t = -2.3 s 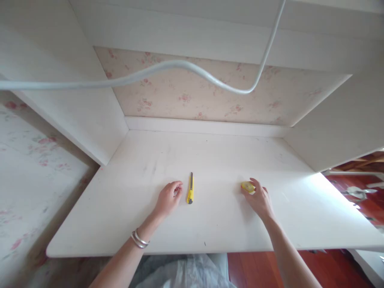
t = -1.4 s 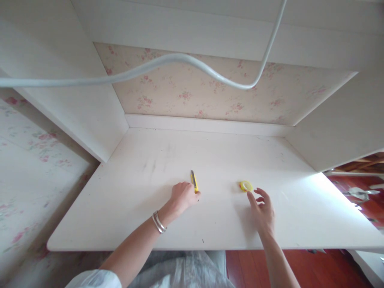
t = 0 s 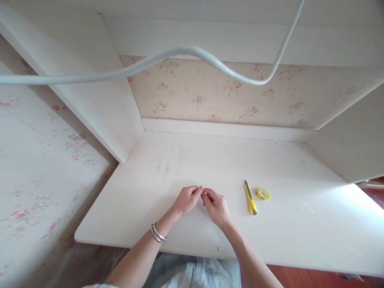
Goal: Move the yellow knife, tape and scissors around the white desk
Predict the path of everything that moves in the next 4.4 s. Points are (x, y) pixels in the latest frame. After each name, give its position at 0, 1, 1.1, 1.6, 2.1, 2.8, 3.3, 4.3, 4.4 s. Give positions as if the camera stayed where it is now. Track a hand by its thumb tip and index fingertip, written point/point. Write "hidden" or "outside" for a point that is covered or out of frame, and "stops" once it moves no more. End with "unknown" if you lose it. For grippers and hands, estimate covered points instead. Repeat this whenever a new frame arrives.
right hand: (204, 195)/(199, 194) (201, 200)/(198, 203) stops

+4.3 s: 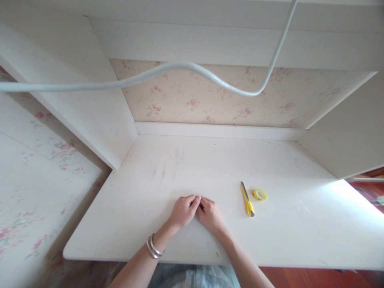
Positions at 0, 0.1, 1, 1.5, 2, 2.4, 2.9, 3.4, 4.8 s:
yellow utility knife: (247, 200) (247, 200) (247, 200) (247, 196) (200, 176) (166, 165) (162, 165) stops
yellow tape roll: (260, 194) (260, 194) (260, 194) (260, 194) (262, 195) (254, 192) (203, 193) (186, 197) (161, 159)
yellow tape roll: (257, 194) (257, 194) (257, 194) (257, 194) (258, 196) (251, 193) (201, 195) (185, 199) (165, 174)
left hand: (200, 197)/(197, 208) (200, 197)/(197, 209) (203, 192)/(201, 204) (263, 219)/(258, 208) (195, 184)/(201, 176) (163, 170)/(164, 164) (187, 195)/(189, 190) (183, 196)/(189, 194) (163, 161)/(162, 158)
right hand: (199, 205)/(196, 208) (199, 205)/(196, 208) (211, 211)/(207, 210) (265, 221)/(259, 218) (255, 198)/(265, 189) (248, 191)/(255, 184) (200, 196)/(205, 182) (183, 207)/(188, 186) (200, 204)/(198, 198)

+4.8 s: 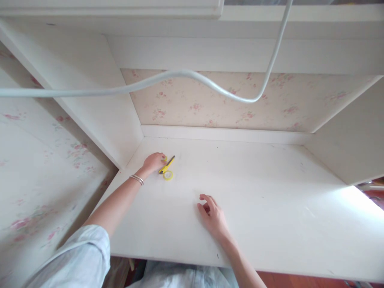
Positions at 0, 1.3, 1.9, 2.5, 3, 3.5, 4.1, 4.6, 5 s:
yellow utility knife: (167, 166) (167, 157) (164, 153) stops
yellow tape roll: (164, 160) (164, 152) (162, 148) stops
yellow tape roll: (168, 175) (165, 166) (167, 162) stops
left hand: (166, 163)/(166, 159) (166, 164)/(169, 153) (168, 164)/(172, 155) (205, 200)/(210, 198) (199, 195)/(204, 195) stops
right hand: (202, 205)/(199, 199) (201, 205)/(197, 201) (200, 204)/(196, 201) (195, 210)/(189, 201) (185, 198)/(181, 186) stops

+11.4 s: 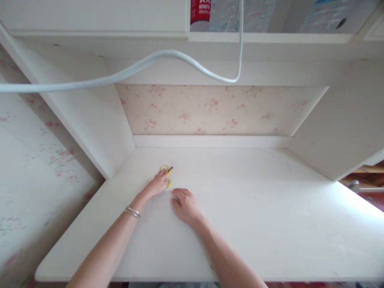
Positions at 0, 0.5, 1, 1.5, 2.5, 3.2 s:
yellow utility knife: (167, 173) (187, 198) (187, 197) (188, 208) stops
yellow tape roll: (164, 169) (181, 191) (180, 190) (182, 191) (196, 195) (195, 196)
yellow tape roll: (168, 183) (193, 200) stops
left hand: (167, 180)/(168, 171) (190, 207)/(187, 195) (190, 201)/(192, 190) (183, 194)/(186, 188) (194, 201)/(197, 189) (183, 195)/(185, 191)
right hand: (175, 201)/(170, 194) (199, 208)/(192, 206) (203, 205)/(195, 199) (200, 203)/(197, 197) (209, 205)/(202, 192) (200, 203)/(198, 192)

